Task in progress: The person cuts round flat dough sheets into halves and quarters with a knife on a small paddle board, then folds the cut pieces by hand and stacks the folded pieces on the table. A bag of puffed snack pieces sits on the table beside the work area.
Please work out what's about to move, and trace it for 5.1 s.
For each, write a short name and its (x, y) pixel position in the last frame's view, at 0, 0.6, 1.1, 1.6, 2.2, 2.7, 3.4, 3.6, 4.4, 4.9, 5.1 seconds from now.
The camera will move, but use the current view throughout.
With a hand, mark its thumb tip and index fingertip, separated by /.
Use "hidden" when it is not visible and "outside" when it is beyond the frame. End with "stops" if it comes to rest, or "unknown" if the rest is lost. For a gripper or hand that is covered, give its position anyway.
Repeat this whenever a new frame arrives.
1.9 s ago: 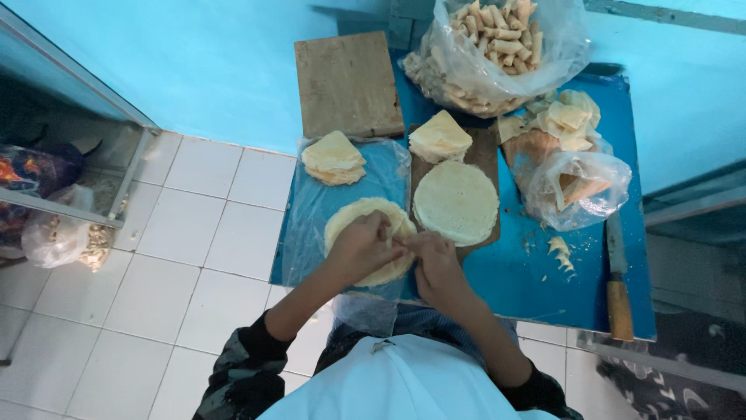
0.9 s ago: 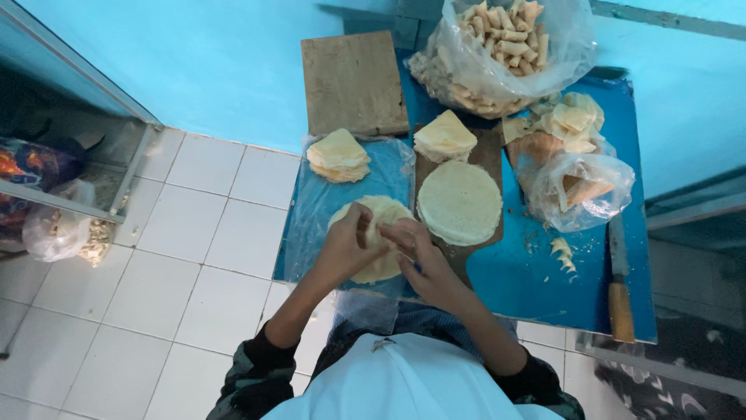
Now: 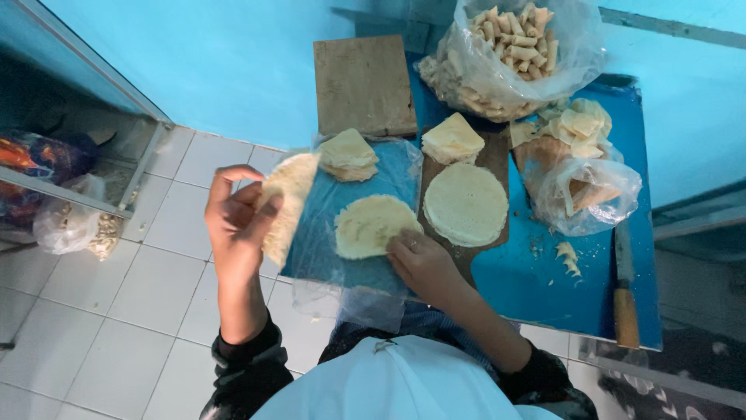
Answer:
round thin dough sheet: (288, 204) (359, 228) (362, 217) stops
round thin dough sheet: (375, 226) (468, 234) (448, 226) (446, 247) (380, 234) (388, 300) (411, 298) (405, 298) (390, 236) (383, 207) (437, 209)
round thin dough sheet: hidden hidden hidden hidden (460, 235) (501, 297) (493, 309) (507, 309) (484, 173) (477, 197) (481, 197)
left hand: (278, 200)/(257, 178) (356, 199)/(353, 176) (448, 256)/(440, 238) (419, 242)/(424, 242) (324, 217)/(338, 204) (444, 285)/(457, 247) (473, 303)/(476, 292) (456, 306)/(461, 297) (455, 203)/(451, 194) (445, 231)/(438, 222) (448, 226)/(441, 211)
right hand: (388, 260)/(389, 242) (497, 208)/(490, 206) (457, 257)/(470, 218) (481, 249)/(495, 226) (523, 240)/(533, 224) (520, 283)/(528, 263) (526, 297)/(534, 278) (531, 299)/(539, 271) (509, 213)/(511, 204) (491, 245)/(489, 230) (498, 248)/(500, 230)

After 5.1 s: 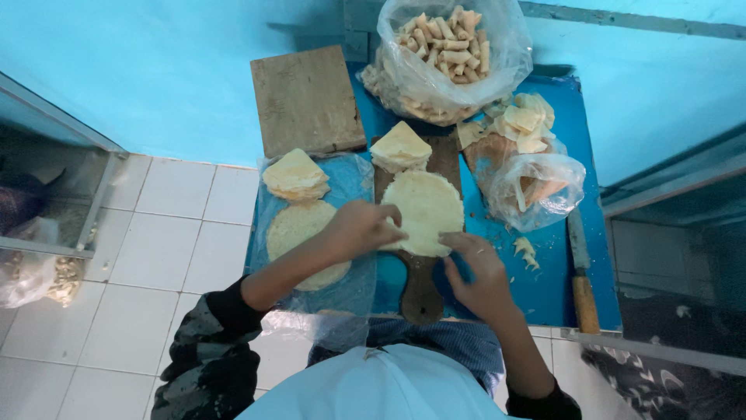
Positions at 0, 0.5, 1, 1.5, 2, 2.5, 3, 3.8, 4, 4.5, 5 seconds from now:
round thin dough sheet: (387, 224) (422, 228) (418, 253) (424, 252) (425, 257) (422, 255) (423, 286) (424, 281) (423, 270) (376, 243) (342, 243)
round thin dough sheet: hidden hidden hidden hidden hidden hidden hidden hidden hidden (428, 262) (466, 273)
left hand: (400, 240)/(392, 225) (407, 233)/(413, 225) (425, 252)/(425, 249) (422, 243)/(425, 238) (432, 268)/(423, 251) (403, 235)/(394, 239) (425, 275)/(417, 264) (423, 276)/(407, 265) (405, 260)/(395, 256) (344, 215)/(341, 213) (372, 252)/(357, 231)
right hand: (448, 258)/(446, 241) (417, 259)/(443, 237) (431, 262)/(461, 241) (448, 251)/(468, 230) (429, 262)/(455, 226) (450, 260)/(468, 227) (440, 263)/(463, 229) (429, 276)/(456, 237) (455, 268)/(477, 236) (463, 270)/(461, 247) (475, 258)/(466, 248)

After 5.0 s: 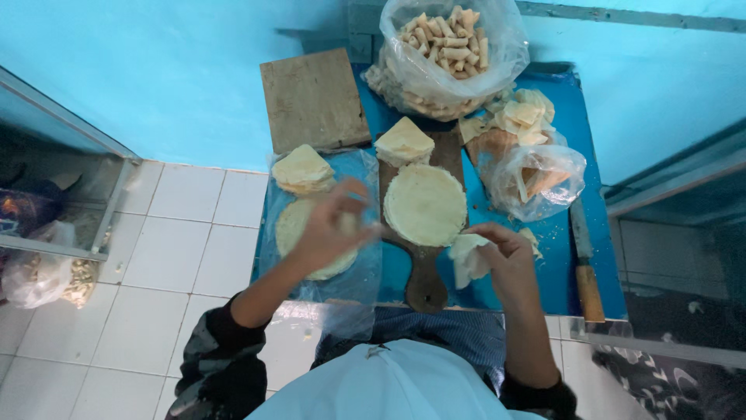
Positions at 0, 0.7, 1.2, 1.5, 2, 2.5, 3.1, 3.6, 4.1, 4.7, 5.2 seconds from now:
round thin dough sheet: (347, 224) (389, 310) (364, 293) (323, 178) (340, 212) (373, 249) (423, 221) (404, 235) (430, 213) (428, 215) (414, 227)
round thin dough sheet: (469, 257) (430, 305) (434, 297) (431, 178) (421, 199) (417, 190) stops
left hand: (377, 232)/(362, 214) (438, 303)/(424, 272) (412, 272)/(414, 262) (402, 182)/(401, 174) (396, 225)/(392, 222) (423, 201)/(420, 196) (406, 219)/(409, 219) (402, 207)/(407, 209) (422, 239)/(415, 220) (401, 212)/(410, 215) (400, 209)/(403, 217)
right hand: (477, 244)/(468, 235) (446, 277)/(452, 210) (455, 273)/(456, 203) (475, 182)/(482, 136) (455, 233)/(441, 212) (420, 248)/(439, 193) (459, 205)/(492, 176) (417, 231)/(440, 205) (445, 219)/(463, 195) (458, 223)/(473, 206) (431, 223)/(441, 198)

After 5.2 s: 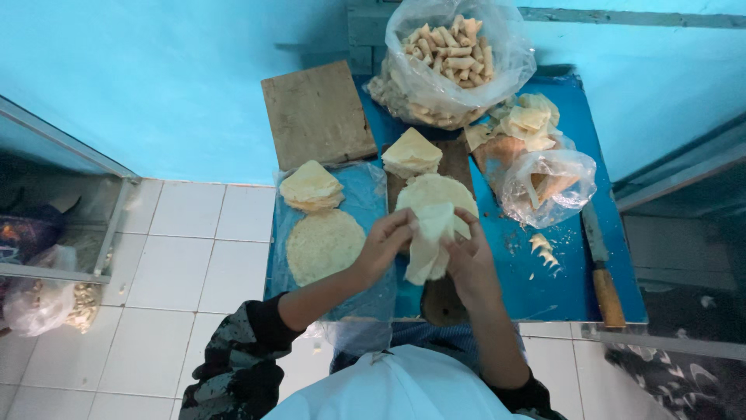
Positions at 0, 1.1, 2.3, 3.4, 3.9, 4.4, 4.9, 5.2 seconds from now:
round thin dough sheet: (429, 240) (419, 278) (431, 255) (385, 232) (373, 245) (373, 245) (371, 234) (369, 237)
round thin dough sheet: hidden hidden hidden (484, 284) (457, 200) (441, 209) (441, 222) (438, 221)
left hand: (415, 223)/(418, 231) (439, 255)/(426, 260) (437, 260)/(434, 239) (414, 257)/(406, 222) (426, 195)/(421, 187) (399, 229)/(403, 225) (372, 244)/(358, 222) (364, 229)/(357, 214)
right hand: (448, 236)/(455, 209) (447, 257)/(461, 221) (435, 264)/(457, 222) (486, 279)/(490, 237) (491, 200)/(501, 164) (464, 239)/(453, 229) (475, 253)/(462, 231) (441, 248)/(428, 230)

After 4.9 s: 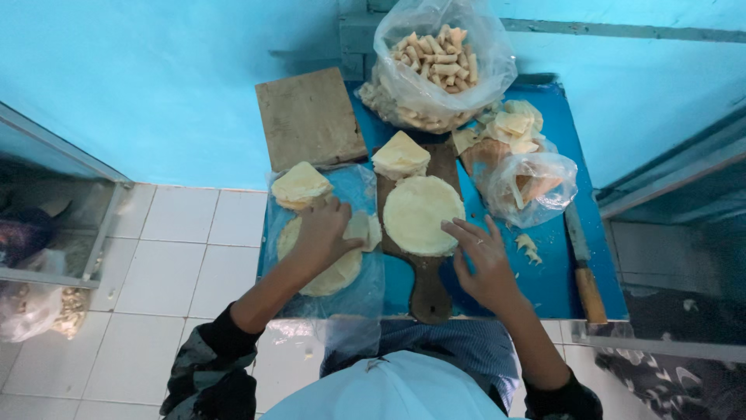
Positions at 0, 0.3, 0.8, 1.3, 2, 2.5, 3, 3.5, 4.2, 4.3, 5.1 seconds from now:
round thin dough sheet: (319, 255) (319, 255) (319, 255) (319, 255) (319, 255) (319, 255) (317, 248) (317, 251) (319, 249) (319, 250) (318, 229)
round thin dough sheet: (359, 231) (358, 235) (359, 238) (405, 242) (422, 217) (422, 217) (421, 235) stops
left hand: (361, 241)/(347, 220) (353, 228)/(346, 212) (364, 223)/(360, 214) (405, 234)/(401, 219) (407, 190)/(406, 185) (393, 190)/(392, 182) (347, 274)/(341, 266) (346, 277)/(343, 272) (333, 252)/(328, 249) (335, 255)/(329, 252) (299, 216)/(305, 217)
right hand: (459, 249)/(446, 226) (426, 243)/(414, 226) (397, 237)/(388, 211) (427, 237)/(425, 198) (449, 193)/(452, 162) (450, 199)/(456, 162) (394, 268)/(395, 247) (374, 290)/(363, 262) (364, 293)/(344, 264) (365, 290)/(346, 262) (378, 247)/(378, 220)

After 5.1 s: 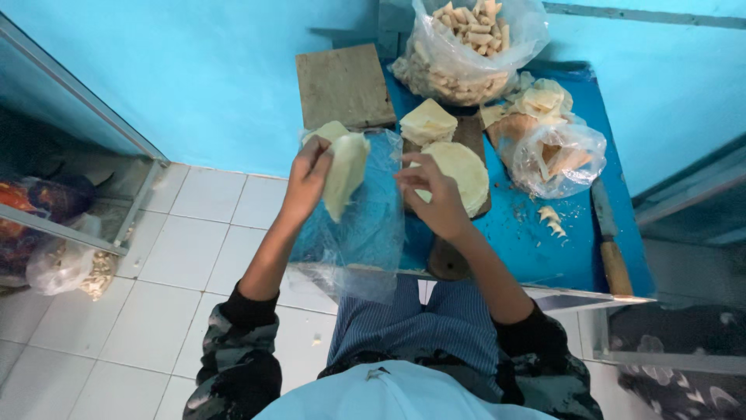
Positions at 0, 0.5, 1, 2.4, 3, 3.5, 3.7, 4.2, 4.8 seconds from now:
round thin dough sheet: (345, 174) (408, 148) (413, 154) (399, 147) (378, 146) (365, 221) (364, 242) stops
round thin dough sheet: hidden hidden hidden hidden (425, 140) (463, 164) (473, 176) (469, 131) (446, 176)
left hand: (329, 153)/(334, 156) (405, 136)/(411, 136) (421, 161)/(408, 144) (380, 128)/(377, 133) (331, 118)/(333, 121) (371, 176)/(371, 170) (407, 189)/(403, 155) (450, 134)/(446, 127) (415, 191)/(418, 190)
right hand: (403, 187)/(405, 157) (409, 157)/(432, 110) (423, 153)/(432, 117) (438, 142)/(439, 121) (438, 147)/(445, 117) (465, 153)/(473, 115) (459, 173)/(458, 133) (491, 138)/(504, 97) (475, 206)/(464, 182)

